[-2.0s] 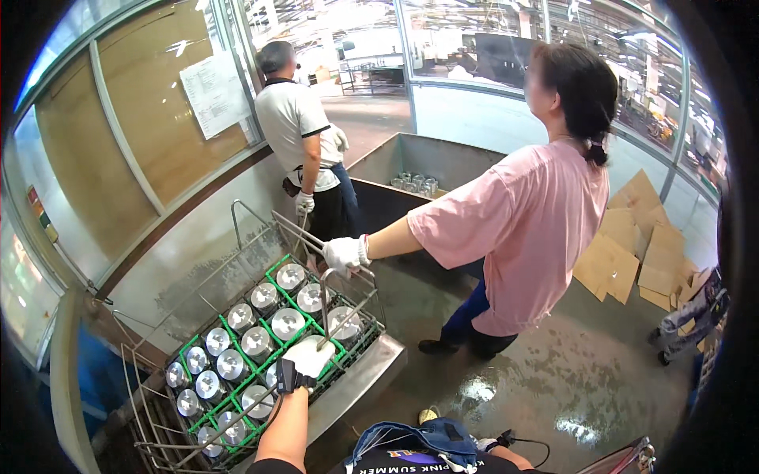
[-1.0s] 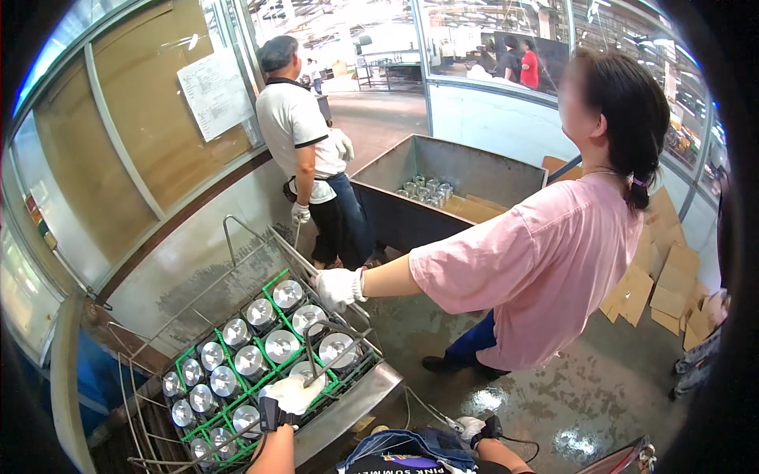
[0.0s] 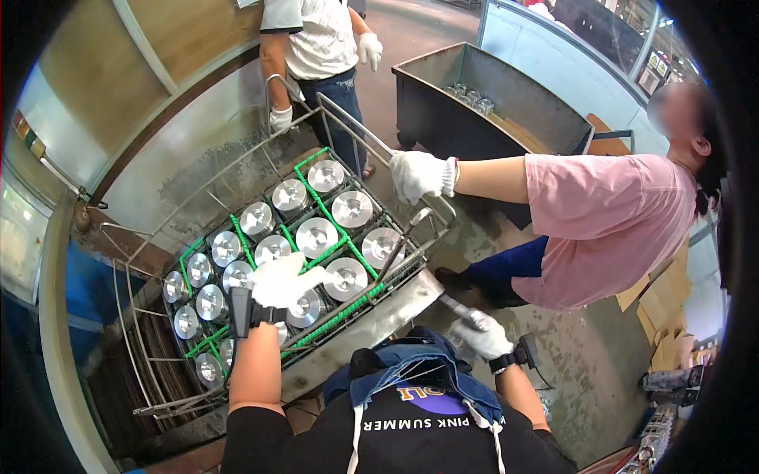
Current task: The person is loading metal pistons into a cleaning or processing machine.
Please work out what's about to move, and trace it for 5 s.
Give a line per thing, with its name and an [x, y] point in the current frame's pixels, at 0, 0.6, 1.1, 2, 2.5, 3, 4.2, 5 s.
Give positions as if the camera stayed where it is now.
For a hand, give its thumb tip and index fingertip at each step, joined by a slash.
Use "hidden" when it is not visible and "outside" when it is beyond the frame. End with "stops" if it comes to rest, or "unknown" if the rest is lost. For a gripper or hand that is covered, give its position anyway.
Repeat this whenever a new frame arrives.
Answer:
metal air blow gun: [465, 313] [448, 335] [449, 338] [462, 344] [441, 292] [443, 295] [419, 312] [475, 321]
silver metal piston: [383, 248] [383, 248] [384, 257] [352, 233] [287, 229] [290, 231] [312, 258] [409, 247]
left hand: [326, 274]/[304, 267] [389, 257]/[376, 243] [386, 259]/[383, 236] [327, 231]/[352, 229] [272, 237]/[305, 215] [280, 239]/[287, 219] [291, 233]/[304, 232] [403, 249]/[411, 235]
right hand: [454, 332]/[457, 327] [439, 342]/[450, 340] [438, 346]/[448, 345] [446, 348]/[446, 341] [426, 318]/[425, 312] [427, 318]/[424, 312] [402, 322]/[409, 317] [460, 337]/[467, 338]

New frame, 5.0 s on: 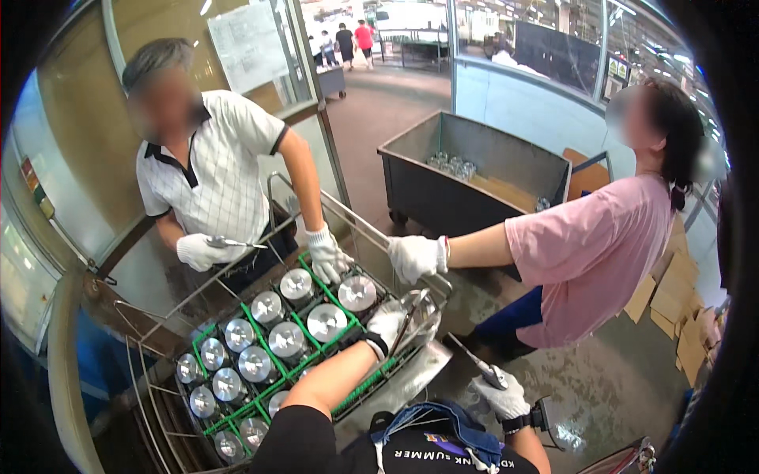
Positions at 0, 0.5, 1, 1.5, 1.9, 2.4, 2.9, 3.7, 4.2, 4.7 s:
metal air blow gun: [486, 371] [470, 364] [447, 361] [362, 365] stops
left hand: [412, 317]/[418, 304] [411, 311]/[414, 306] [362, 357]/[351, 349] [352, 365]/[347, 361] [363, 368]/[349, 366] [362, 371]/[352, 365] [357, 374]/[353, 367] [353, 373]/[351, 359] [356, 362]/[350, 359] [365, 368]/[365, 358]
right hand: [474, 387]/[481, 388] [461, 379]/[468, 377] [441, 381]/[433, 366] [361, 376]/[356, 362] [357, 380]/[352, 367] [354, 378]/[351, 363] [351, 378]/[349, 365] [352, 387]/[345, 371] [354, 382]/[344, 366] [356, 382]/[347, 367]

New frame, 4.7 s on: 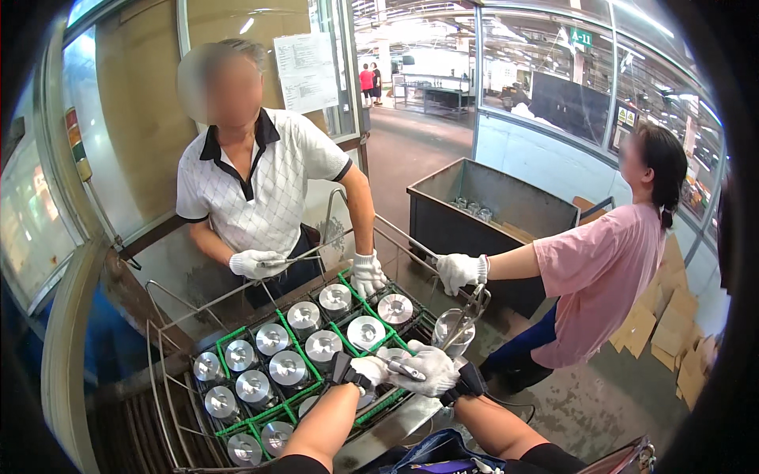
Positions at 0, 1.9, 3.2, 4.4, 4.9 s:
left hand: [403, 373]/[401, 365] [410, 375]/[409, 360] [413, 370]/[423, 365] [408, 375]/[408, 376] [412, 380]/[411, 366]

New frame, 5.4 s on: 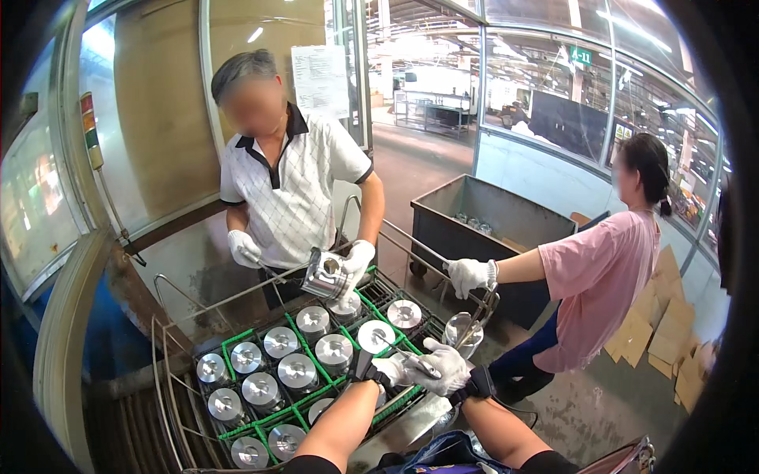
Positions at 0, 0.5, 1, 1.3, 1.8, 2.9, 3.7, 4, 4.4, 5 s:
metal air blow gun: [420, 365] [422, 365] [480, 413] [478, 418] [475, 427] [481, 439] [489, 393] [494, 380] [488, 385] [479, 385]
silver metal piston: hidden hidden [403, 367] [403, 367] [403, 367] [404, 374] [397, 337] [390, 337] [389, 328] [371, 328]
left hand: [425, 382]/[423, 370] [419, 377]/[422, 369] [410, 376]/[393, 367] [417, 378]/[401, 361] [399, 373]/[386, 351] [398, 373]/[395, 360] [361, 333]/[376, 326] [359, 337]/[376, 328] [347, 328]/[365, 316] [306, 311]/[337, 304]
right hand: [414, 376]/[411, 363] [413, 376]/[410, 363] [471, 424]/[475, 423] [472, 425]/[475, 425] [464, 437]/[466, 439] [472, 446]/[475, 441] [474, 403]/[472, 396] [485, 398]/[478, 386] [477, 395]/[468, 389] [468, 401]/[462, 395]

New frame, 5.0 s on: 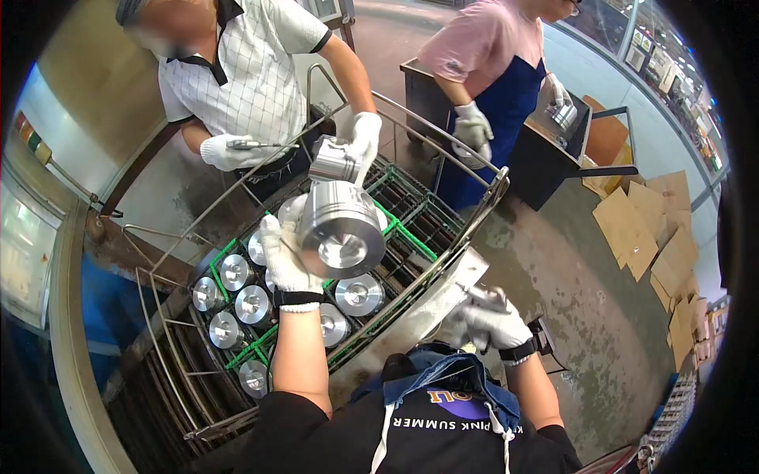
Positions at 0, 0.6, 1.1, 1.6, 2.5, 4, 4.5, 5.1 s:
metal air blow gun: [480, 297] [468, 311] [501, 305] [479, 297] [479, 321] [472, 277] [473, 299] [455, 306]
silver metal piston: [342, 231] [381, 253] [432, 238] stops
silver metal piston: [358, 294] [358, 294] [358, 294] [358, 294] [362, 293] [327, 249] [325, 243] [337, 261]
left hand: [265, 221]/[301, 203] [348, 233]/[342, 209] [419, 225]/[417, 207] [367, 252]/[363, 230] [362, 292]/[357, 276] [306, 255]/[329, 231] [306, 265]/[309, 245] [291, 248]/[308, 240]
right hand: [466, 318]/[460, 307] [455, 316]/[449, 305] [489, 318]/[493, 295] [467, 299]/[468, 293] [465, 333]/[462, 319] [457, 304]/[449, 300] [460, 314]/[452, 304] [440, 321]/[437, 313]

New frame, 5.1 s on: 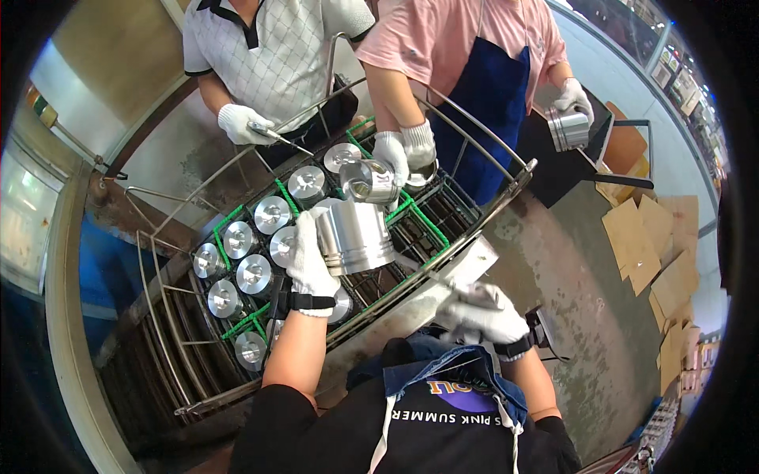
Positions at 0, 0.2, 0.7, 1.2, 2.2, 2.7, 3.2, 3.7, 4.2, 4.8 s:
metal air blow gun: [468, 296] [465, 305] [489, 318] [500, 301] [416, 254] [422, 261] [423, 257] stops
silver metal piston: [355, 237] [364, 242] [404, 233] [442, 225] stops
left hand: [303, 218]/[321, 211] [313, 216]/[332, 216] [383, 220]/[380, 199] [422, 231]/[431, 215] [382, 286]/[372, 276] [382, 289]/[369, 284] [383, 287]/[369, 288] [305, 231]/[355, 216] [374, 263]/[379, 252] [363, 278]/[346, 278]
right hand: [452, 311]/[449, 301] [450, 312]/[446, 305] [477, 326]/[475, 322] [488, 307]/[491, 307] [414, 263]/[415, 255] [414, 269]/[413, 260] [415, 266]/[413, 254] stops

